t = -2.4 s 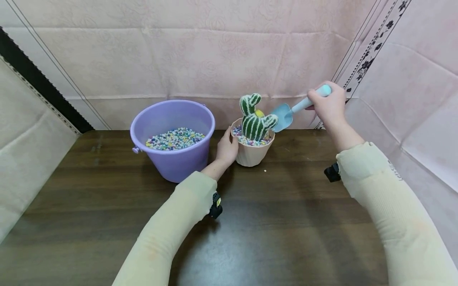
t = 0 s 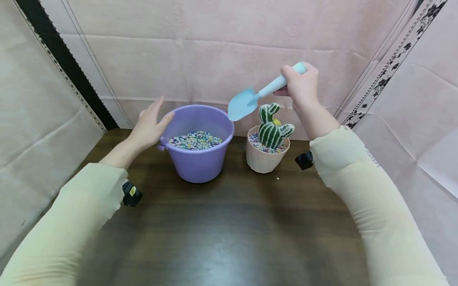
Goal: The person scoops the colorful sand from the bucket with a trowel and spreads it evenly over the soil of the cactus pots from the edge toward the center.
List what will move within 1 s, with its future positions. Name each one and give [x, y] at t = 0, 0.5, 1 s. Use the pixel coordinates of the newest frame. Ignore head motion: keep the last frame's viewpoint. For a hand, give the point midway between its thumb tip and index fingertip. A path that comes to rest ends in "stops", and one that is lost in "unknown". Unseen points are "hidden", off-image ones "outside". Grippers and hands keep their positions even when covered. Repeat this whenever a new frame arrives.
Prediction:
light blue trowel: hidden [230, 117] [223, 132]

